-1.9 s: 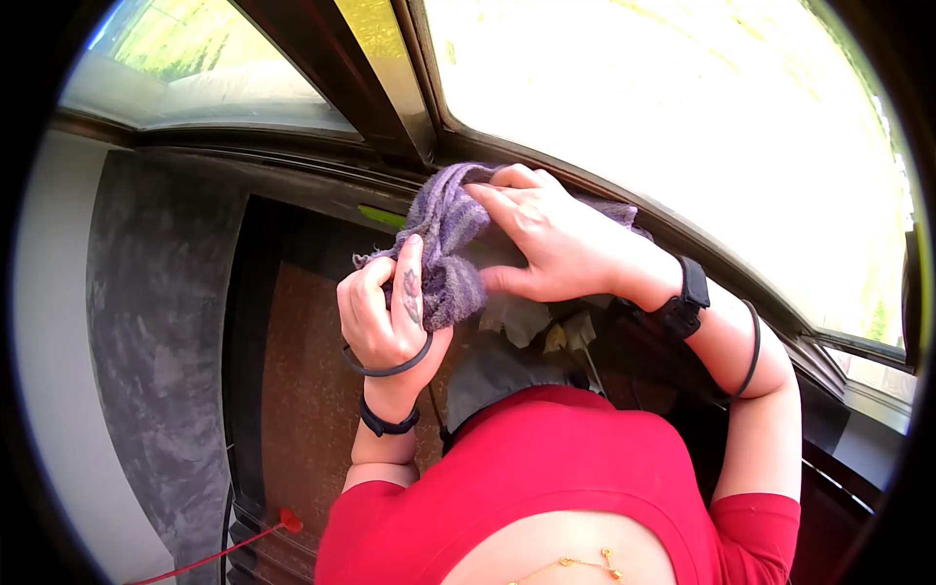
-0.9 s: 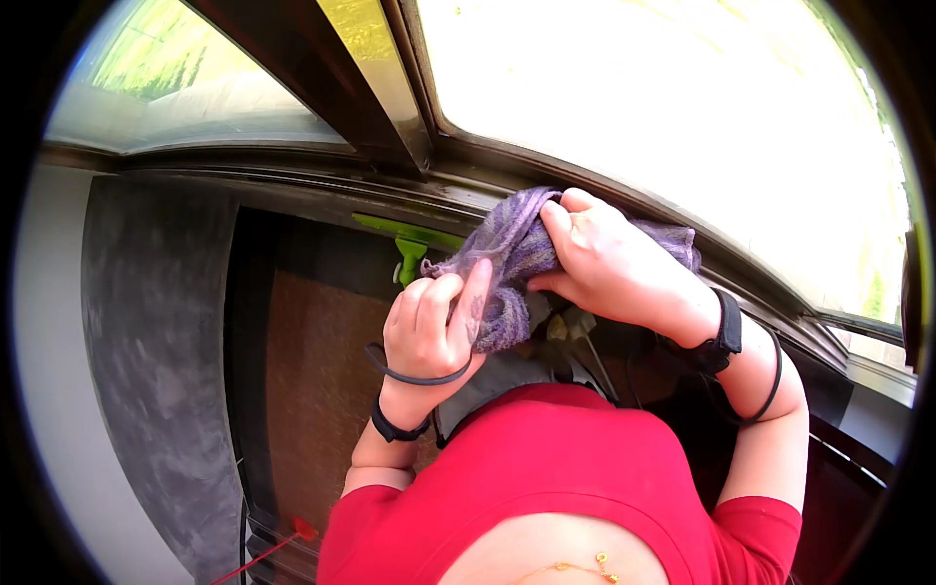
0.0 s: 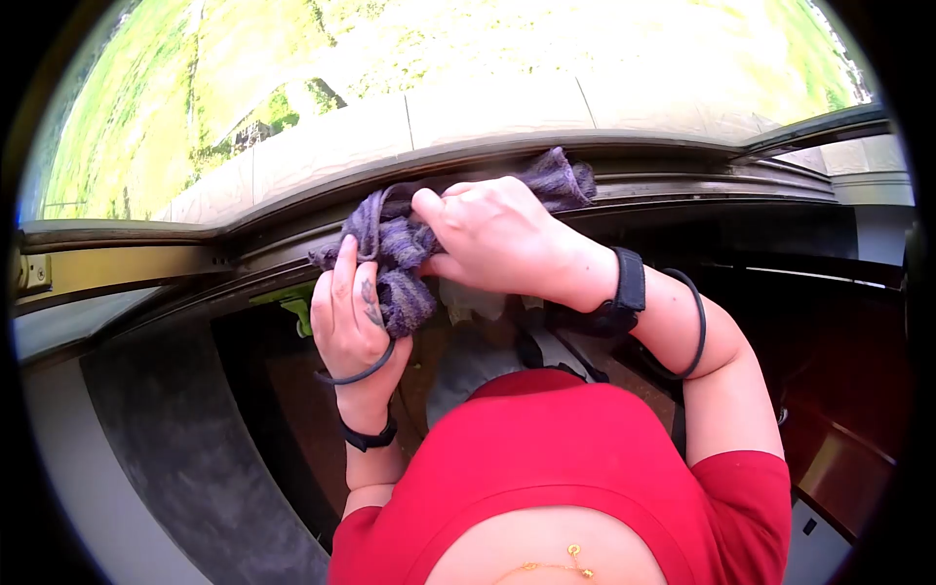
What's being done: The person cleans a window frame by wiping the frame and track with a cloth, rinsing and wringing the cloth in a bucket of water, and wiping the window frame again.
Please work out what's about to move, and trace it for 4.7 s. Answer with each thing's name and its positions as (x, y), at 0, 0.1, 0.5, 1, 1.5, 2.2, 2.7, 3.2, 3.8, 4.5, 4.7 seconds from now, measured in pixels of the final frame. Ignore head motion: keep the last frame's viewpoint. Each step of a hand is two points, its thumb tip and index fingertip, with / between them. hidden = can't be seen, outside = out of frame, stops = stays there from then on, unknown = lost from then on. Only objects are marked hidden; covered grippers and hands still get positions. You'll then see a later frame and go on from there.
purple striped cloth: (404, 234) (508, 211) (630, 204) (432, 228) (423, 222) (705, 196) (541, 201) (558, 205) (372, 215) (590, 206) (507, 178)
left hand: (389, 298)/(370, 261) (477, 284)/(479, 233) (589, 244)/(599, 199) (400, 276)/(379, 221) (396, 278)/(384, 218) (677, 236)/(690, 188) (529, 254)/(522, 198) (527, 252)/(521, 199) (294, 286)/(267, 256) (552, 254)/(555, 201) (436, 262)/(417, 218)
right hand: (427, 267)/(438, 219) (529, 236)/(529, 193) (646, 220)/(636, 175) (469, 246)/(434, 211) (448, 251)/(453, 220) (708, 208)/(701, 177) (574, 222)/(560, 196) (576, 225)/(551, 186) (332, 291)/(325, 268) (603, 220)/(587, 190) (488, 248)/(476, 233)

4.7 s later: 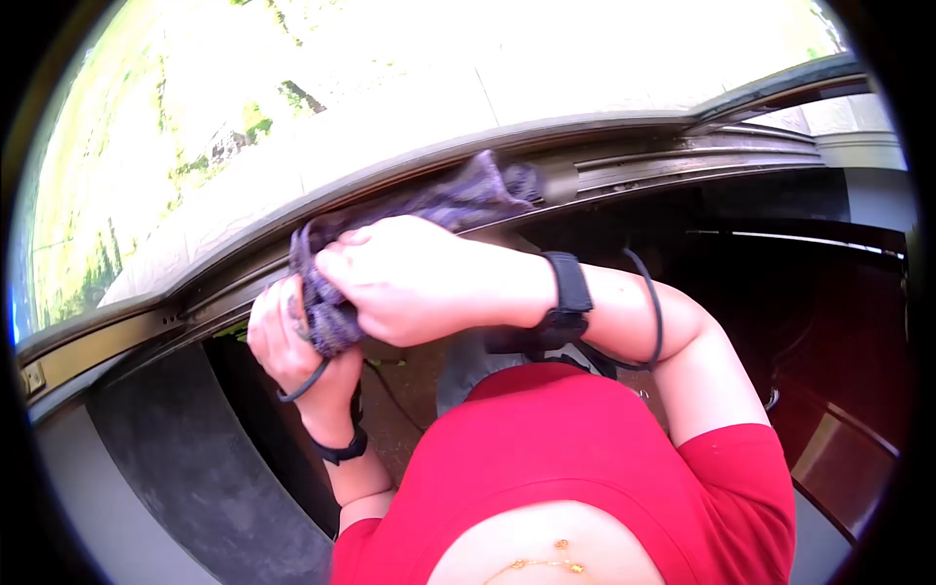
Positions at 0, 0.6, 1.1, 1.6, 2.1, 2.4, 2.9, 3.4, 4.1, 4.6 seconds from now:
purple striped cloth: (383, 209) (502, 177) (731, 145) (764, 147) (669, 154) (692, 147) (799, 149) (801, 154) (771, 141) (759, 143)
left hand: (330, 307)/(296, 273) (425, 267)/(396, 226) (704, 185)/(706, 157) (743, 189)/(743, 159) (612, 214)/(614, 170) (659, 199)/(660, 165) (793, 173)/(791, 158) (799, 174)/(795, 159) (754, 187)/(756, 161) (758, 178)/(760, 156)
right hand: (364, 294)/(351, 279) (455, 253)/(456, 237) (732, 198)/(720, 164) (766, 193)/(759, 163) (663, 218)/(659, 197) (694, 201)/(696, 183) (805, 179)/(800, 157) (805, 178)/(802, 154) (782, 186)/(778, 166) (772, 184)/(772, 173)

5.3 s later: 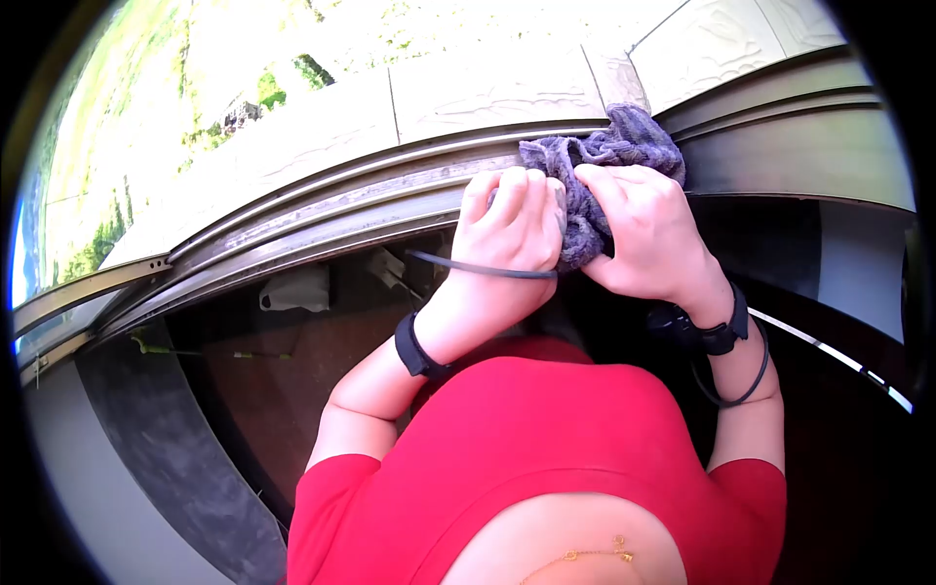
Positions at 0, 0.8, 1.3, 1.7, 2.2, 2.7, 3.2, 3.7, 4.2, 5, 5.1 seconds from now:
purple striped cloth: (592, 161) (300, 212) (421, 179) (300, 212) (356, 192) (497, 195) (522, 190) (542, 188) (547, 195) (415, 206) (400, 208)
left hand: (536, 238)/(548, 181) (251, 297)/(237, 264) (386, 266)/(384, 219) (251, 298)/(234, 265) (315, 281)/(301, 236) (443, 257)/(437, 200) (449, 255)/(441, 197) (454, 269)/(467, 207) (459, 276)/(485, 215) (365, 292)/(354, 236) (341, 285)/(333, 242)
right hand: (590, 238)/(581, 184) (290, 293)/(279, 272) (442, 262)/(408, 200) (282, 298)/(262, 270) (352, 264)/(340, 240) (588, 165)/(580, 116) (659, 165)/(669, 157) (688, 175)/(689, 161) (657, 217)/(659, 203) (496, 230)/(508, 219) (480, 230)/(490, 221)

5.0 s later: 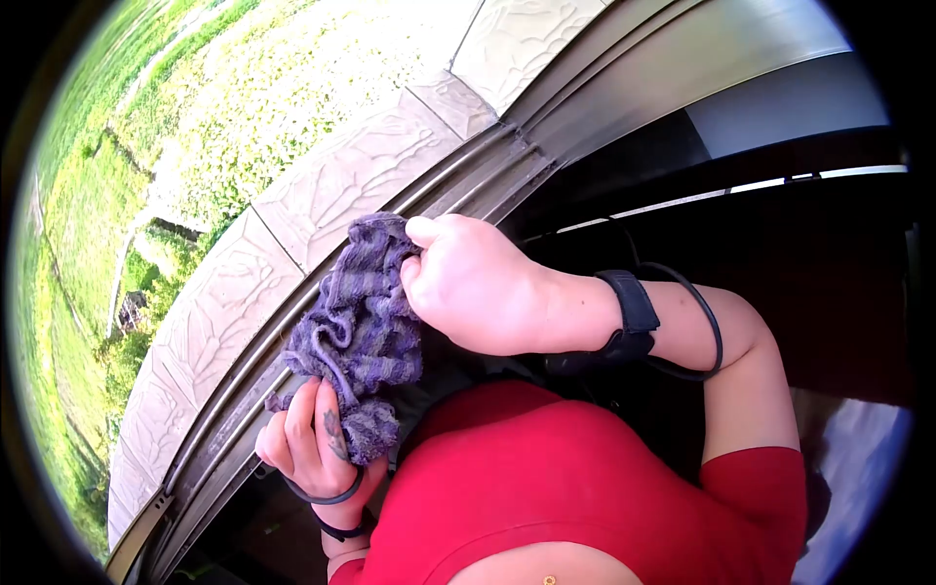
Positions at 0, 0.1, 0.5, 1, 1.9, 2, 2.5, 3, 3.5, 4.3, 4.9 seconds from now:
purple striped cloth: (355, 325) (344, 335) (442, 241) (438, 248) (466, 220) (461, 225) (411, 260) (451, 232) (276, 390) (407, 270) (317, 367)
left hand: (361, 421)/(322, 382) (338, 428)/(308, 398) (420, 361)/(420, 304) (420, 367)/(418, 310) (449, 331)/(469, 267) (436, 345)/(454, 281) (413, 369)/(404, 318) (424, 363)/(440, 300) (292, 471)/(260, 445) (374, 404)/(365, 348) (281, 480)/(247, 457)
right hand: (434, 302)/(438, 287) (421, 310)/(425, 298) (529, 192)/(531, 189) (507, 220)/(508, 216) (533, 184)/(538, 183) (531, 184)/(532, 182) (500, 216)/(504, 214) (526, 193)/(525, 189) (343, 406)/(345, 388) (507, 199)/(518, 197) (408, 287)/(407, 274)

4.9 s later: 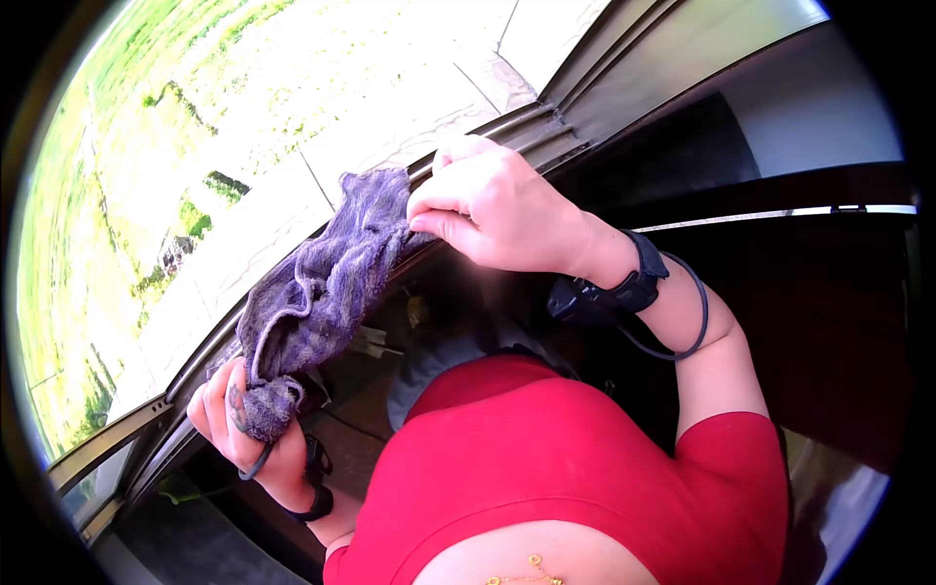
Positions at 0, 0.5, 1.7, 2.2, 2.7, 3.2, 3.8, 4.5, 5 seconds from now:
purple striped cloth: (325, 285) (431, 211) (354, 257) (469, 182) (472, 182) (418, 207) (457, 183) (476, 189) (420, 201)
left hand: (270, 391)/(243, 360) (357, 299)/(336, 237) (292, 359)/(271, 312) (401, 296)/(419, 217) (407, 284)/(428, 215) (385, 311)/(384, 234) (396, 301)/(404, 232) unknown
right hand: (419, 225)/(421, 214) (513, 113)/(518, 96) (443, 245)/(439, 223) (557, 174)/(534, 134) (551, 197)/(559, 141) (485, 219)/(477, 181) (569, 163)/(560, 157) (569, 146)/(567, 140) (503, 185)/(477, 170)

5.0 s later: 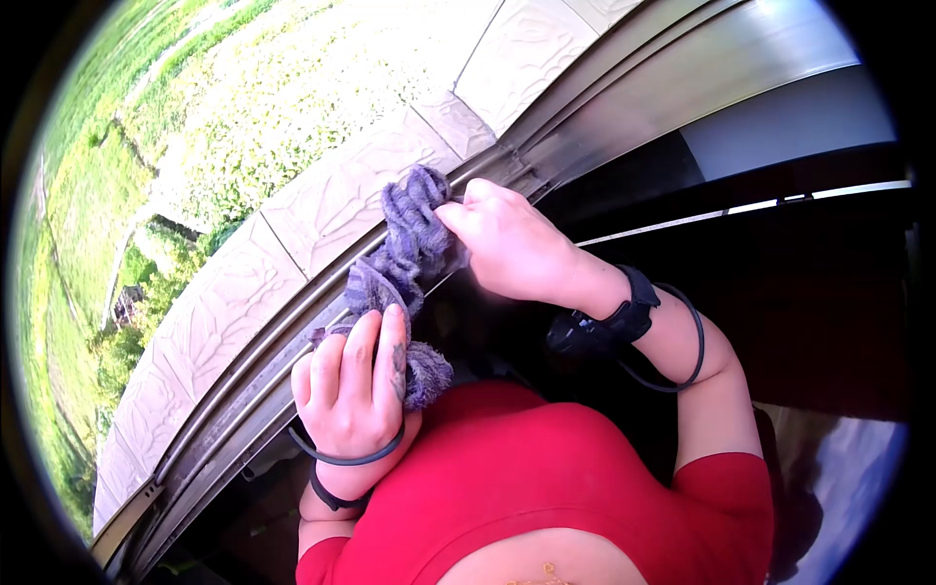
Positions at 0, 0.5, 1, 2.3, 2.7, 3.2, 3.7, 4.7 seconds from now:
purple striped cloth: (398, 263) (436, 240) (438, 241) (456, 232) (457, 228) (438, 247) (283, 374) (398, 276)
left hand: (382, 378)/(391, 309) (393, 362)/(407, 297) (391, 365)/(405, 297) (435, 321)/(443, 280) (440, 314)/(448, 277) (424, 340)/(425, 301) (274, 454)/(236, 416) (356, 378)/(364, 323)
right hand: (473, 237)/(447, 223) (545, 216)/(512, 171) (514, 225)/(506, 174) (526, 178)/(523, 179) (524, 179)/(524, 177) (517, 195)/(498, 183) (365, 329)/(350, 319) (491, 211)/(460, 201)

